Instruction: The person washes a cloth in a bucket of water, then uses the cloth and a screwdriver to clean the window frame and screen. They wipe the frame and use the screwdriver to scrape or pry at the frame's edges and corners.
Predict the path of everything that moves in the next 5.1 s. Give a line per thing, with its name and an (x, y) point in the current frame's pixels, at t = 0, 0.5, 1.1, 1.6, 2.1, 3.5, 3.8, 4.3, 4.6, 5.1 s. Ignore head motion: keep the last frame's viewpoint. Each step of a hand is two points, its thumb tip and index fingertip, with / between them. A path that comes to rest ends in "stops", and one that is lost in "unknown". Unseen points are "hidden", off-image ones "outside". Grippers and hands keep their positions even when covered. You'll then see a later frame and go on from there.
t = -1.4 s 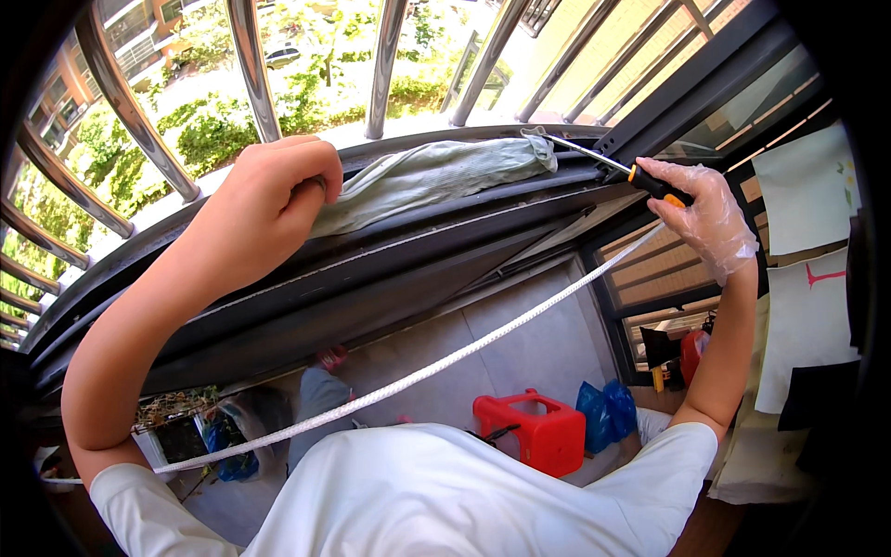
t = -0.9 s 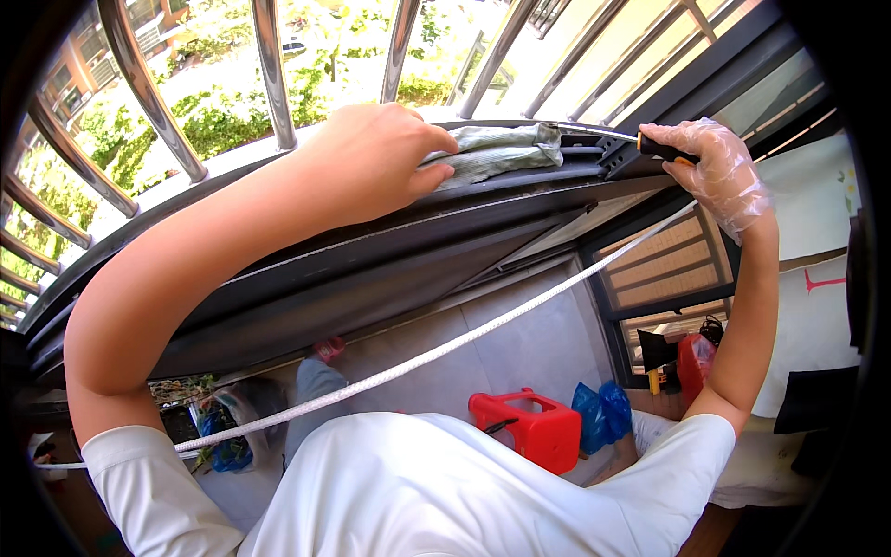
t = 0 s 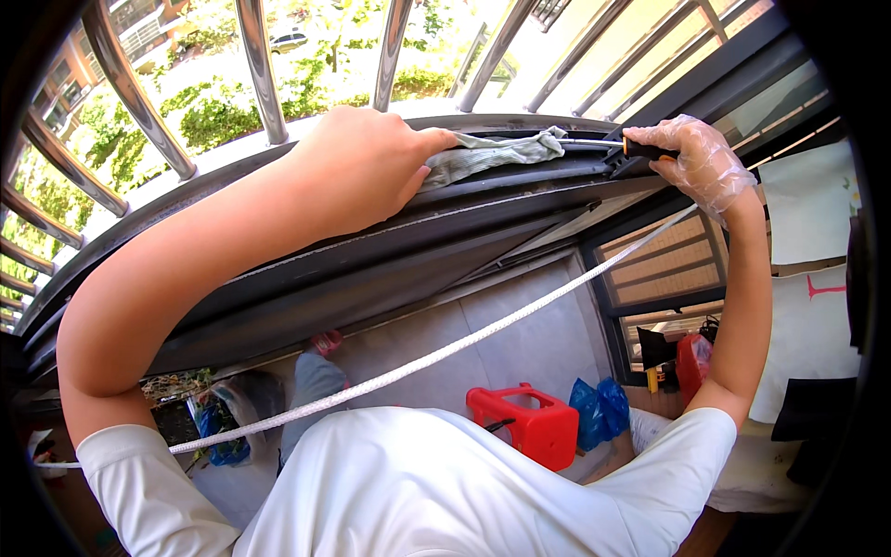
pale green cloth: (484, 155) (467, 156) (369, 163) (308, 191) (157, 250) hidden hidden hidden (45, 411) (54, 392)
black and yellow screwdriver: (622, 145) (617, 144) (518, 137) (539, 144) (304, 178) (44, 327) (24, 338) (33, 318) (38, 308) (28, 326)
left hand: (420, 167)/(415, 154) (381, 174)/(374, 166) (265, 194)/(259, 192) (183, 236)/(202, 215) (82, 280)/(84, 270) unknown
right hand: (661, 163)/(634, 132) (650, 160)/(625, 129) (557, 146)/(518, 117) (577, 156)/(537, 124) (358, 170)/(295, 145) (55, 322)/(51, 306) (34, 330)/(38, 321) (37, 307)/(30, 306) (39, 301)/(39, 289) (41, 319)/(38, 305)

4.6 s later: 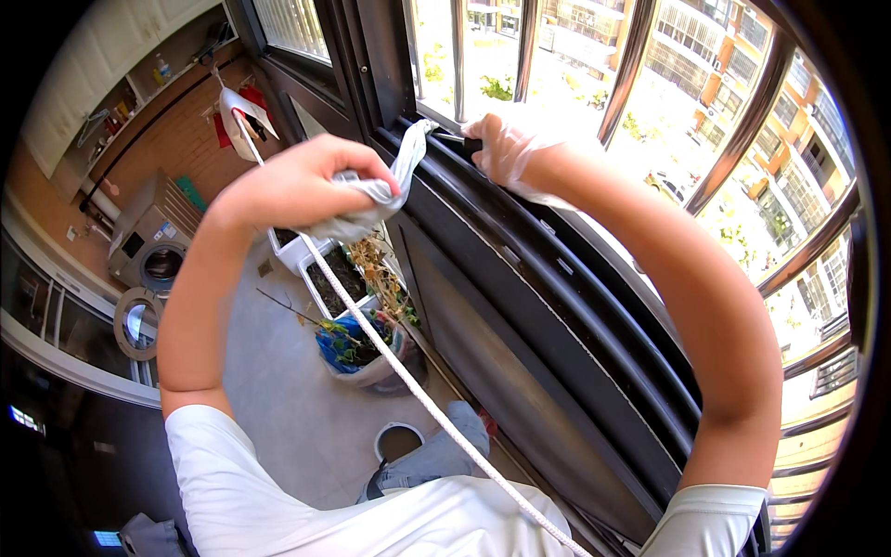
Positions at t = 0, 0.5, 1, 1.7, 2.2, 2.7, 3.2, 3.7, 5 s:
pale green cloth: (379, 192) (419, 215) (329, 103) (312, 41) (523, 117) (770, 458) (737, 517) (738, 498) (722, 502)
black and yellow screwdriver: (466, 143) (438, 129) (437, 77) outside (765, 261) hidden outside hidden hidden
left hand: (381, 199)/(390, 191) (443, 228)/(448, 208) (308, 65)/(307, 55) (288, 18)/(269, 2) outside (804, 401)/(808, 365) (712, 497)/(716, 484) (752, 450)/(749, 439) (751, 520)/(755, 504)
right hand: (478, 144)/(486, 139) (460, 153)/(466, 142) (439, 89)/(447, 78) outside (767, 307)/(780, 241) unknown

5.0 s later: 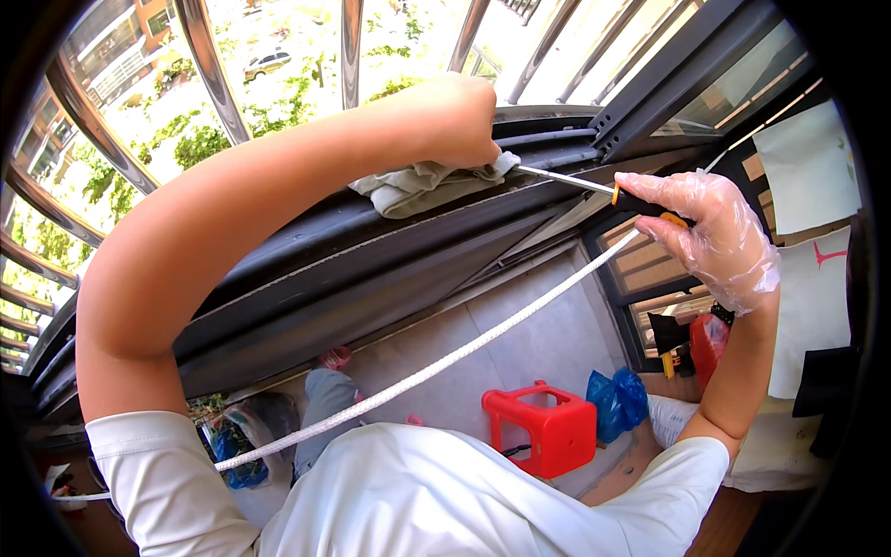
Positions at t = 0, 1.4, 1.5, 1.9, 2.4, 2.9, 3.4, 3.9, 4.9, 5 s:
pale green cloth: (425, 185) (536, 150) (542, 147) (583, 138) (611, 149) (598, 141) (588, 141) hidden hidden hidden
black and yellow screwdriver: (613, 194) (635, 179) (621, 181) (639, 163) (623, 133) (598, 92) (603, 99) (587, 89) (699, 174) (702, 177)
left hand: (493, 143)/(475, 132) (496, 147)/(497, 150) (495, 145)/(500, 151) (538, 147)/(537, 144) (567, 162)/(570, 155) (558, 141)/(569, 146) (554, 143)/(567, 145) (547, 145)/(554, 143) (526, 162)/(528, 153) (528, 161)/(531, 152)
right hand: (648, 224)/(629, 177) (661, 208)/(649, 174) (650, 203)/(637, 169) (661, 182)/(649, 153) (638, 145)/(645, 138) (584, 103)/(591, 94) (593, 79)/(604, 77) (571, 64)/(581, 70) (763, 160)/(747, 142) (770, 175)/(755, 154)

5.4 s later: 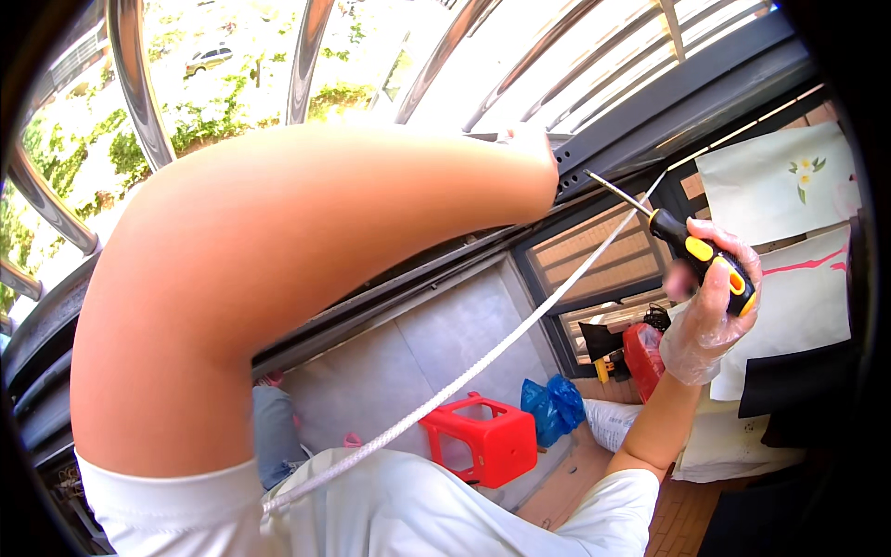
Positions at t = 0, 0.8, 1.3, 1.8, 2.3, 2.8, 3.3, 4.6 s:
pale green cloth: hidden (542, 210) (513, 207) (518, 203) (503, 215) (530, 202) (477, 188) (532, 219)
black and yellow screwdriver: (664, 226) (589, 165) (583, 160) (592, 169) (538, 174) (579, 143) (630, 149) (620, 505)
dark-framed sliding window: (703, 100) (703, 100) (703, 100) (703, 100) (703, 100) (703, 100) (703, 100) (724, 128)
left hand: (489, 196)/(497, 185) (509, 188)/(498, 185) (496, 180)/(511, 185) (502, 180)/(515, 177) (505, 193)/(505, 184) (486, 185)/(510, 179) (521, 196)/(513, 181) (658, 61)/(636, 83)
right hand: (715, 264)/(717, 235) (574, 144)/(580, 139) (583, 150)/(587, 147) (577, 161)/(582, 147) (529, 178)/(540, 159) (555, 144)/(573, 135) (692, 135)/(693, 115) (671, 501)/(656, 496)

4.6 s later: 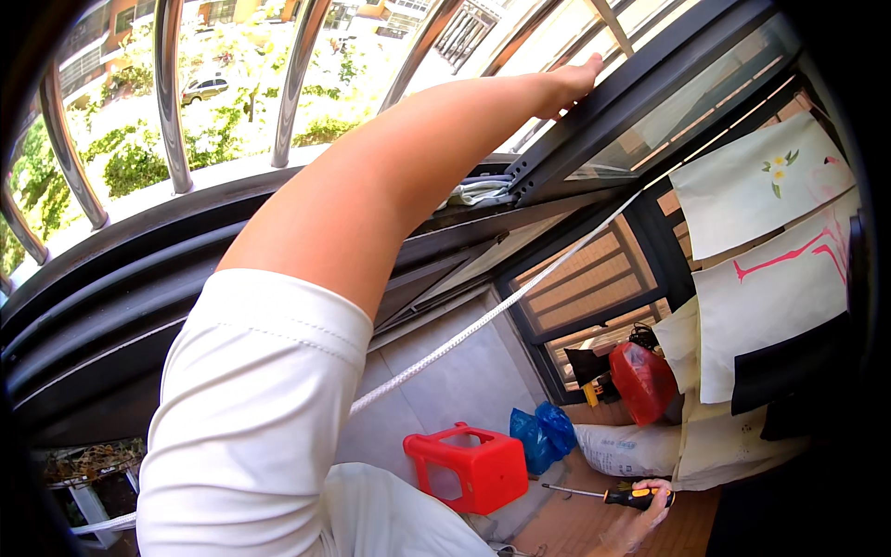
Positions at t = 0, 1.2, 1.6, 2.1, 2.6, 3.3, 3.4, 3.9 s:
black and yellow screwdriver: (613, 497) (590, 459) (583, 449) (577, 432) (568, 411) (645, 277) (608, 217) (542, 162)
dark-framed sliding window: (668, 111) (648, 141) (650, 132) (648, 135) (641, 122) (613, 106) stops
left hand: (602, 60)/(585, 86) (566, 31)/(553, 46) (582, 53)/(571, 70) (602, 122)/(576, 92) (612, 131)/(582, 111) (539, 185)/(515, 159) (487, 199)/(466, 172) (431, 201)/(412, 184)
right hand: (666, 486)/(650, 484) (630, 441)/(627, 439) (617, 429)/(615, 431) (610, 410)/(608, 412) (607, 392)/(605, 391) (731, 279)/(711, 263) (699, 219)/(680, 201) (603, 111)/(596, 112)

